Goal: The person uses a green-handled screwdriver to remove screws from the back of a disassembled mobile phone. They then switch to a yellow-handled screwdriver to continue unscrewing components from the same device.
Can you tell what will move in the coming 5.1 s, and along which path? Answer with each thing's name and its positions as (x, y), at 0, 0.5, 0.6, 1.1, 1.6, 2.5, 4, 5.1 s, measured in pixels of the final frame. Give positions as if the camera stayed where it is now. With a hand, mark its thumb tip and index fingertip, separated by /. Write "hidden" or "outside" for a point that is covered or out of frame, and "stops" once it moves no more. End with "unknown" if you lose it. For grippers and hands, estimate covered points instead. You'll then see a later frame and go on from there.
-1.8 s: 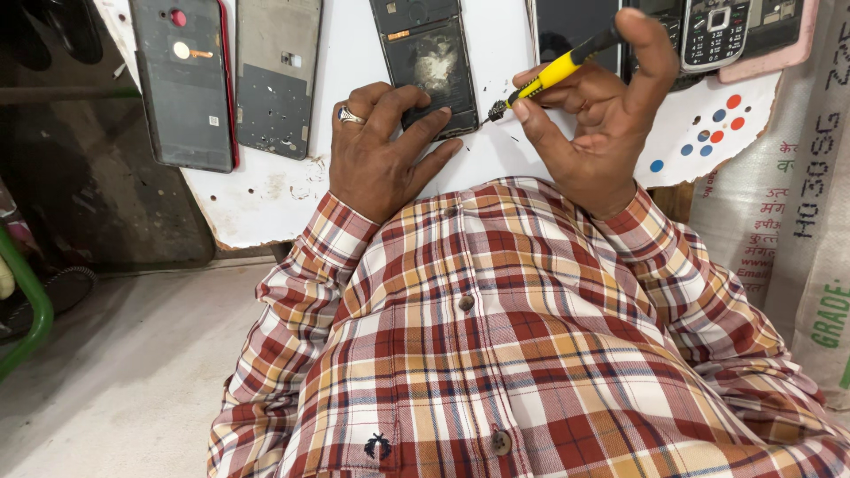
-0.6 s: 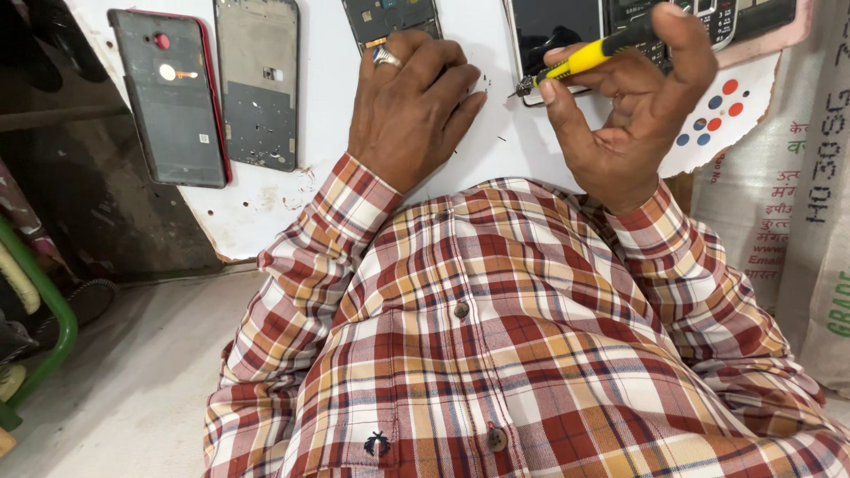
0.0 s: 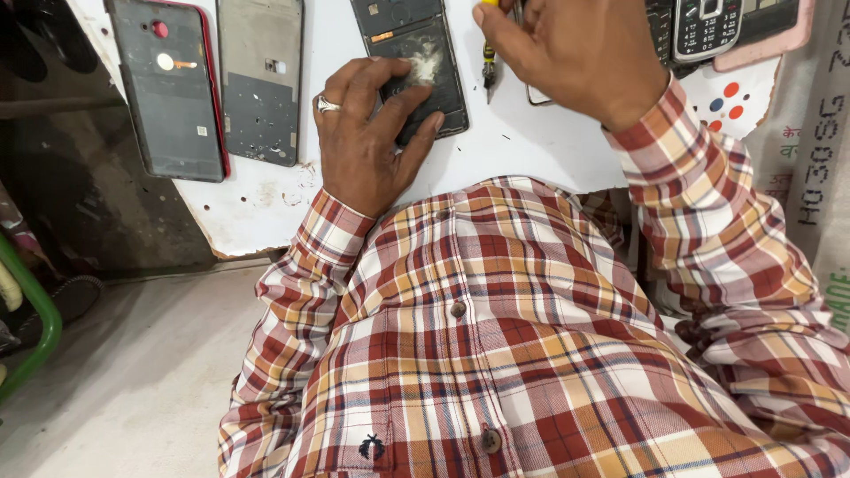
yellow and black screwdriver: (490, 24) (506, 27) (544, 23) (556, 70) (502, 102) (493, 105) (451, 132) (435, 102)
left hand: (439, 117)/(423, 92) (424, 127)/(408, 102) (421, 142)/(401, 110) (420, 150)/(393, 111) (417, 157)/(399, 114) (409, 158)/(393, 118) stops
right hand: (490, 18)/(512, 15) (519, 13)/(548, 13) (559, 35)/outside (548, 96)/(622, 31) (501, 113)/(559, 67) (492, 117)/(551, 74) (446, 145)/(466, 116) (431, 121)/(458, 68)

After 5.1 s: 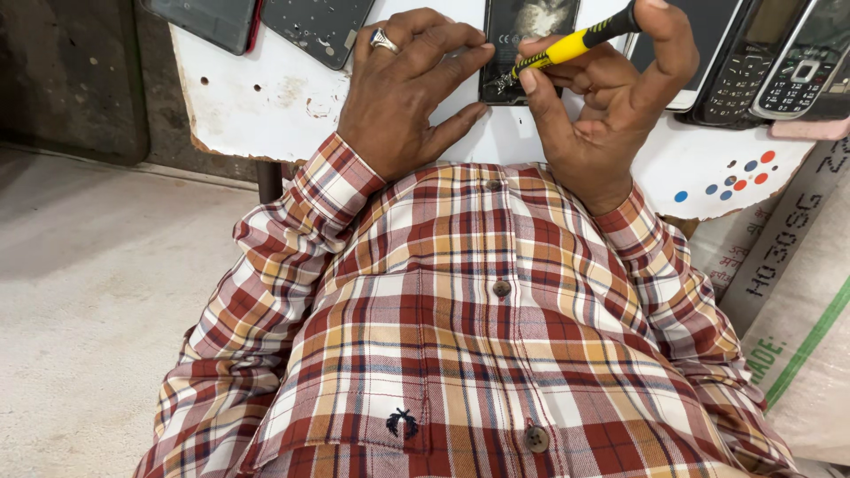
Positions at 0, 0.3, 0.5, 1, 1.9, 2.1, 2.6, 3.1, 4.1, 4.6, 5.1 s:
yellow and black screwdriver: (566, 48) (548, 61) (521, 88) (527, 75) (518, 79) (522, 79) (546, 70) (527, 76) (527, 87) (533, 77) (536, 62)
left hand: (474, 108)/(481, 56) (473, 107)/(480, 54) (477, 109)/(483, 51) (489, 102)/(487, 43) (489, 103)/(495, 46) (487, 107)/(500, 45) (489, 106)/(500, 48) (492, 104)/(499, 47) (485, 110)/(495, 48) stops
right hand: (531, 70)/(640, 16) (516, 80)/(600, 35) (492, 98)/(554, 72) (497, 88)/(558, 59) (490, 95)/(532, 76) (487, 96)/(536, 73) (497, 96)/(570, 58) (496, 94)/(549, 64) (488, 100)/(542, 87) (489, 93)/(557, 63) (495, 88)/(567, 32)

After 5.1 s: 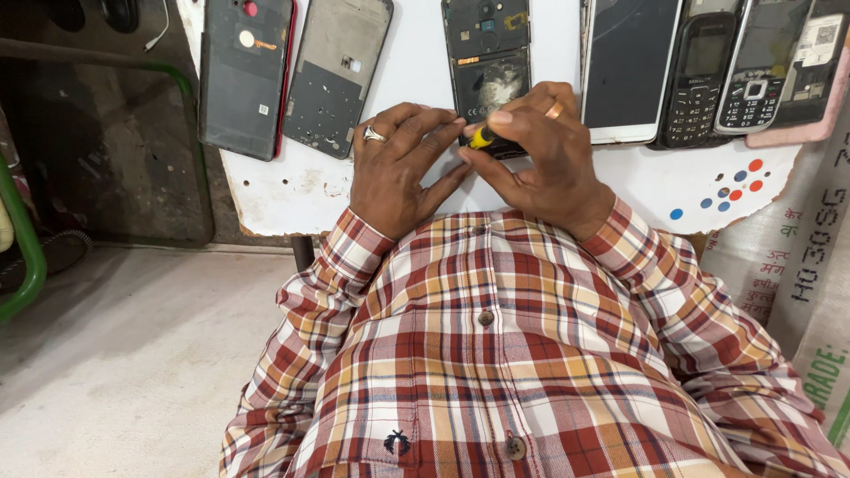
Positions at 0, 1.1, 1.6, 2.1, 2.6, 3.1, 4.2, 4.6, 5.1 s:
yellow and black screwdriver: (481, 138) (474, 118) (477, 122) (476, 139) (481, 134) (472, 134) (484, 120) (532, 101) (526, 104)
left hand: (466, 169)/(458, 125) (464, 169)/(455, 124) (459, 170)/(450, 126) (451, 172)/(442, 128) (451, 173)/(441, 130) (450, 170)/(440, 129) (451, 172)/(442, 130) (452, 184)/(442, 146) (453, 175)/(445, 160)
right hand: (460, 158)/(489, 119) (460, 144)/(488, 82) (463, 148)/(493, 89) (457, 154)/(496, 114) (460, 150)/(501, 109) (461, 152)/(493, 108) (471, 145)/(517, 88) (495, 124)/(586, 63) (492, 129)/(582, 65)

